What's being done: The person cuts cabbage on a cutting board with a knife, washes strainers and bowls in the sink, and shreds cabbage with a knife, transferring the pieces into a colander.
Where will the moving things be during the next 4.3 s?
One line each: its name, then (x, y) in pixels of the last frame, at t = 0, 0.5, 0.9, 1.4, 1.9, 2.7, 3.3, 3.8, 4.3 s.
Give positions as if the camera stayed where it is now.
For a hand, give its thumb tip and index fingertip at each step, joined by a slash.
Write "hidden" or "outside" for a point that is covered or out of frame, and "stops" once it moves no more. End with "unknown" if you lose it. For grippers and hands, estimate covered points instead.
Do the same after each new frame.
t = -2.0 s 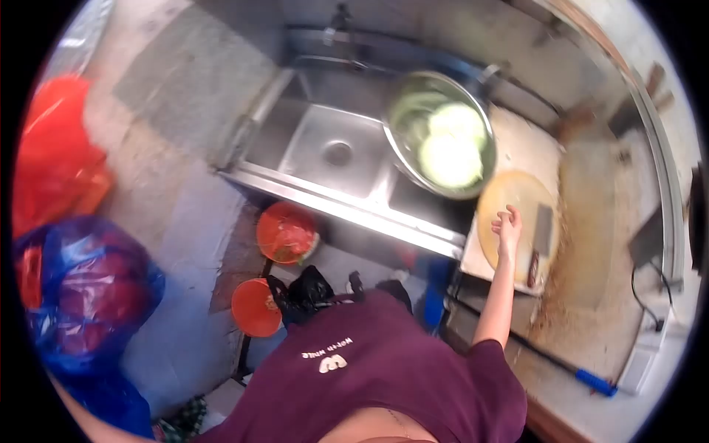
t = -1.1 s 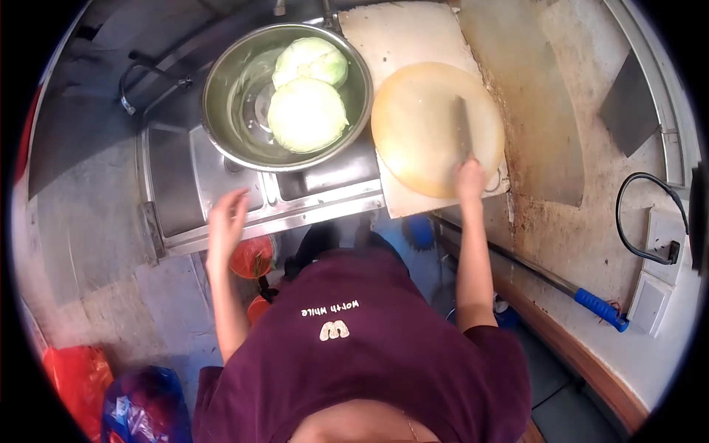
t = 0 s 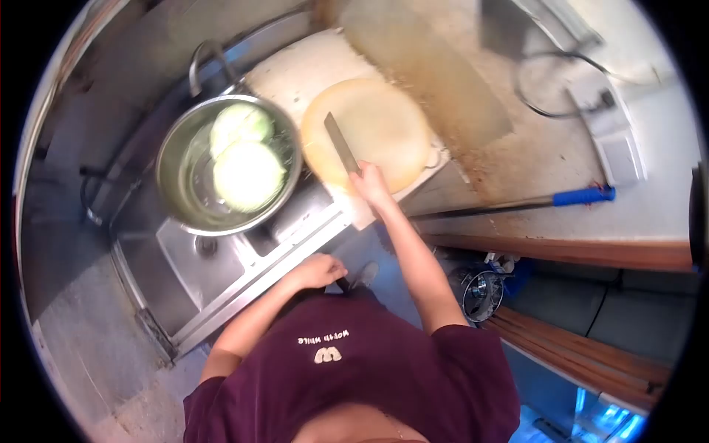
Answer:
cleaver with wooden handle: (341, 146) (395, 152) stops
left hand: (345, 272)/(340, 273) (420, 311)/(407, 301) (447, 310)/(444, 297) (441, 311)/(451, 298) (447, 309)/(440, 309) (468, 313)/(470, 310) (457, 304)/(458, 303) (462, 320)/(457, 321) (458, 330)/(456, 328)
right hand: (352, 176)/(354, 169) (470, 217)/(471, 208) (453, 315)/(461, 295) (446, 311)/(445, 296) (472, 305)/(472, 301) (491, 308)/(493, 296) (461, 322)/(459, 322) (455, 333)/(452, 332) (457, 335)/(455, 332)

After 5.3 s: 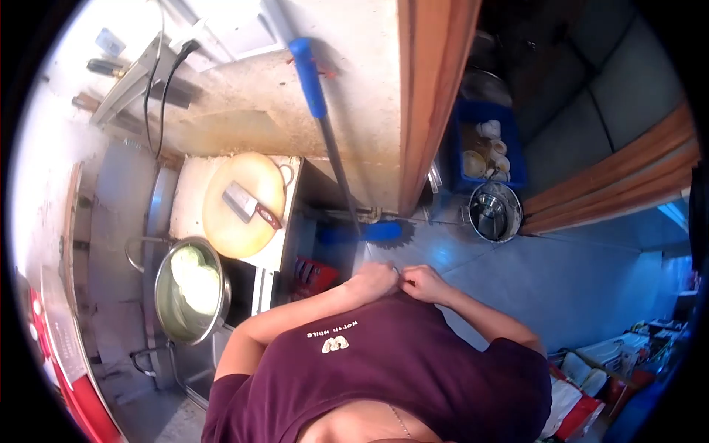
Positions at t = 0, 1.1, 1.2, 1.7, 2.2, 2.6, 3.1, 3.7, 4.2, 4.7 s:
cleaver with wooden handle: (246, 205) (228, 206) (230, 191) (202, 236) (206, 211) (209, 212) (233, 203) (194, 205) (187, 217) (181, 215)
pale green cabbage: (187, 264) (187, 264) (187, 264) (188, 270) (180, 277) (162, 296) (172, 256) (219, 217) (209, 218) (206, 220)
left hand: (398, 286)/(392, 280) (178, 295)/(183, 299) (171, 290)/(178, 294) (173, 275)/(184, 275) (172, 281)/(179, 282) (159, 298)/(153, 305) (161, 269)/(168, 265) (204, 217)/(205, 223) (210, 221)/(198, 231) (210, 221)/(198, 230)
right hand: (402, 283)/(401, 282) (257, 215)/(261, 206) (261, 200)/(259, 191) (226, 253)/(226, 245) (230, 224)/(230, 216) (231, 223)/(233, 213) (255, 211)/(256, 207) (216, 212)/(226, 213) (205, 214)/(214, 213) (194, 213)/(203, 209)

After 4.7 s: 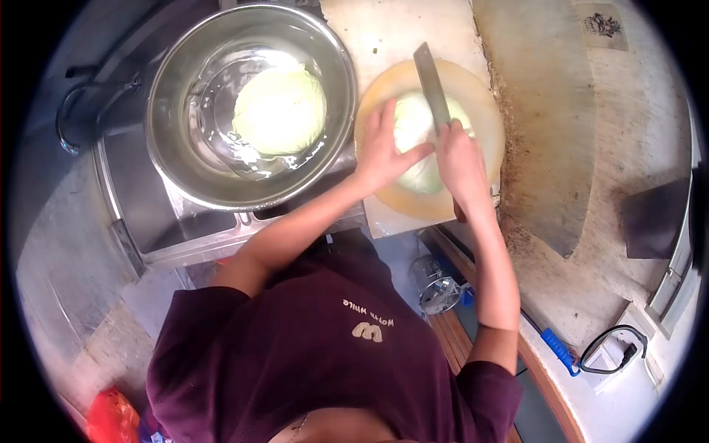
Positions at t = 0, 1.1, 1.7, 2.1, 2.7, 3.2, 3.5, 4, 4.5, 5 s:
cleaver with wooden handle: (432, 91) (461, 124) (474, 200) (448, 187) (452, 186) (474, 170) (459, 158) (457, 163) (448, 160) (437, 210)
pale green cabbage: (427, 138) (447, 164) (449, 177) (456, 152) (462, 173) (455, 171) (453, 168) (457, 167) (463, 168) (441, 163)
left hand: (427, 148)/(391, 100) (445, 156)/(410, 108) (534, 169)/(527, 143) (507, 173)/(507, 152) (440, 147)/(430, 116) (435, 150)/(426, 118) (433, 151)/(424, 119) (430, 153)/(423, 121) (428, 154)/(426, 124) (434, 191)/(420, 142)
right hand: (443, 127)/(447, 134) (477, 145)/(472, 161) (481, 210)/(477, 222) (446, 203)/(448, 204) (443, 235)/(446, 239) (470, 230)/(473, 233) (460, 214)/(465, 218) (455, 206)/(461, 215) (442, 207)/(446, 217) (428, 247)/(435, 246)

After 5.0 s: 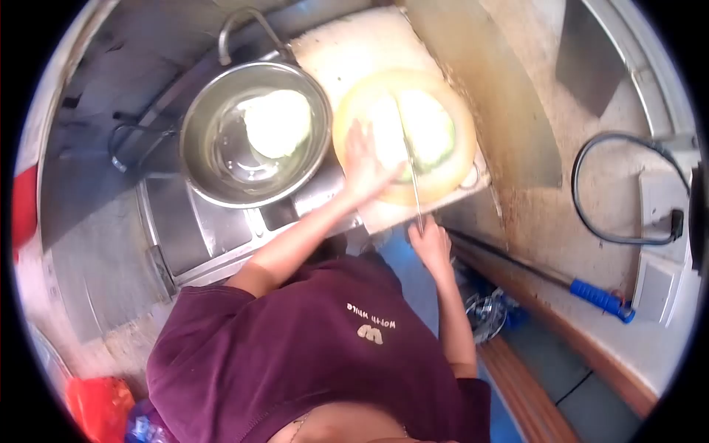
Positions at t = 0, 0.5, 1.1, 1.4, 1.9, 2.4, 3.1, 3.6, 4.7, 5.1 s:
cleaver with wooden handle: (414, 186) (406, 163) (421, 167) (373, 136) (357, 128) (361, 123) (390, 105) (384, 108) (390, 110) (384, 109)
pale green cabbage: (388, 131) (368, 127) (365, 121) (364, 121) (366, 116) (370, 116) (357, 118) stops
left hand: (397, 162)/(369, 122) (355, 156)/(355, 102) (353, 143)/(337, 100) (354, 143)/(335, 102) (355, 144)/(333, 107) (356, 147)/(336, 112) (346, 138)/(342, 98) (345, 136)/(348, 98) (343, 130)/(354, 91) (344, 129)/(356, 100)
right hand: (414, 223)/(425, 224) (412, 188)/(419, 190) (418, 200)/(420, 201) (382, 173)/(385, 170) (368, 158)/(374, 158) (373, 154)/(378, 157) (386, 135)/(387, 148) (376, 139)/(378, 150) (385, 138)/(388, 151) (385, 137)/(392, 148)

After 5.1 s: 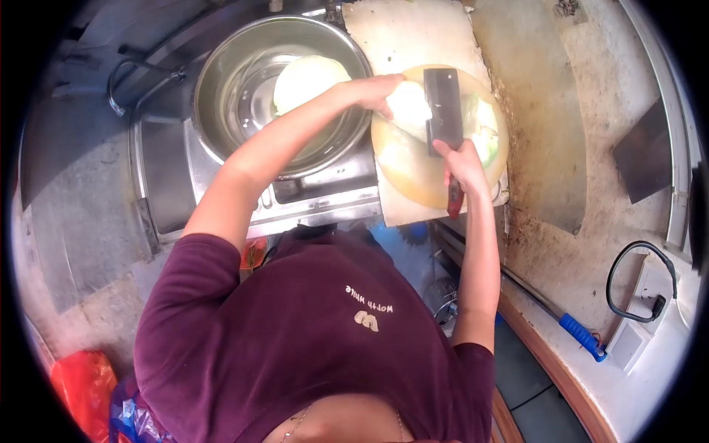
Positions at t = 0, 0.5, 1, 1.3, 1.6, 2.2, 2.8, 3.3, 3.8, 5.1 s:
cleaver with wooden handle: (444, 113) (436, 105) (437, 105) (437, 105) (435, 109) (432, 108) (431, 101) (474, 137) (443, 175) (482, 200)
pale green cabbage: (409, 106) (413, 113) (416, 116) (415, 118) (411, 111) (413, 108) (405, 101) (414, 112) (423, 111) (376, 9)
cabbage half: (481, 131) (481, 131) (481, 131) (481, 131) (481, 131) (481, 131) (481, 131) (481, 131) (481, 131) (472, 143)
white cabbage core piece: hidden (424, 107) (427, 112) (424, 114) (421, 112) (415, 105) (413, 129) (360, 126) hidden hidden
left hand: (390, 117)/(408, 89) (412, 118)/(429, 85) (416, 121)/(433, 101) (419, 124)/(432, 106) (416, 123)/(421, 101) (419, 114)/(407, 93) (410, 140)/(410, 122) (356, 99)/(369, 101) (408, 114)/(397, 77) (449, 130)/(463, 97)
right hand: (438, 142)/(441, 154) (417, 131)/(414, 143) (415, 131)/(413, 146) (410, 129)/(406, 147) (419, 133)/(414, 151) (413, 134)/(411, 146) (409, 129)/(405, 133) (452, 158)/(444, 163) (432, 202)/(427, 209) (466, 223)/(462, 225)

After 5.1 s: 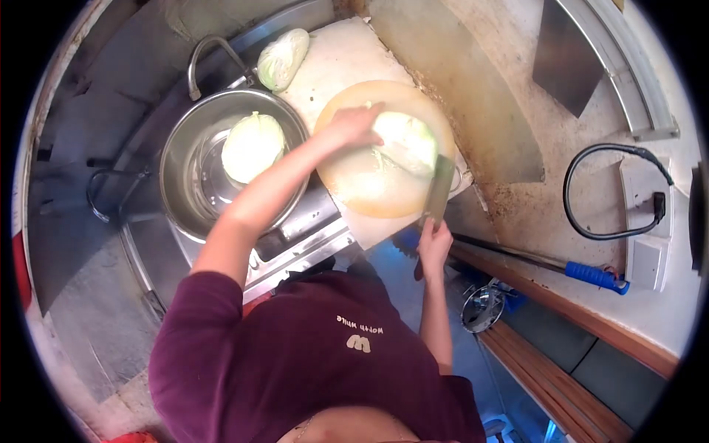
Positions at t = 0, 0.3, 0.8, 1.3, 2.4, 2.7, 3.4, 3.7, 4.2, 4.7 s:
cleaver with wooden handle: (439, 190) (441, 136) (440, 184) (425, 180) hidden hidden hidden hidden hidden hidden
white cabbage core piece: hidden hidden hidden hidden (320, 384) (269, 361) hidden hidden hidden hidden
round translucent plastic colander: hidden hidden (444, 369) (444, 369) (444, 369) (444, 369) (444, 369) (444, 369) (451, 365) (459, 385)
left hand: (379, 141)/(381, 105) (374, 174)/(359, 147) (355, 179)/(347, 163) (378, 196)/(369, 186) (433, 386)/(430, 379) (432, 384)/(429, 377) (477, 351)/(472, 347) (459, 323)/(454, 320) (417, 298)/(410, 298) (409, 356)/(401, 354)
right hand: (431, 218)/(429, 222) (434, 163)/(434, 166) (429, 209)/(427, 206) (417, 197)/(420, 197) (326, 380)/(322, 379) (279, 361)/(272, 354) (395, 391)/(387, 385) (416, 365)/(408, 360) (427, 360)/(425, 356) (432, 399)/(431, 394)

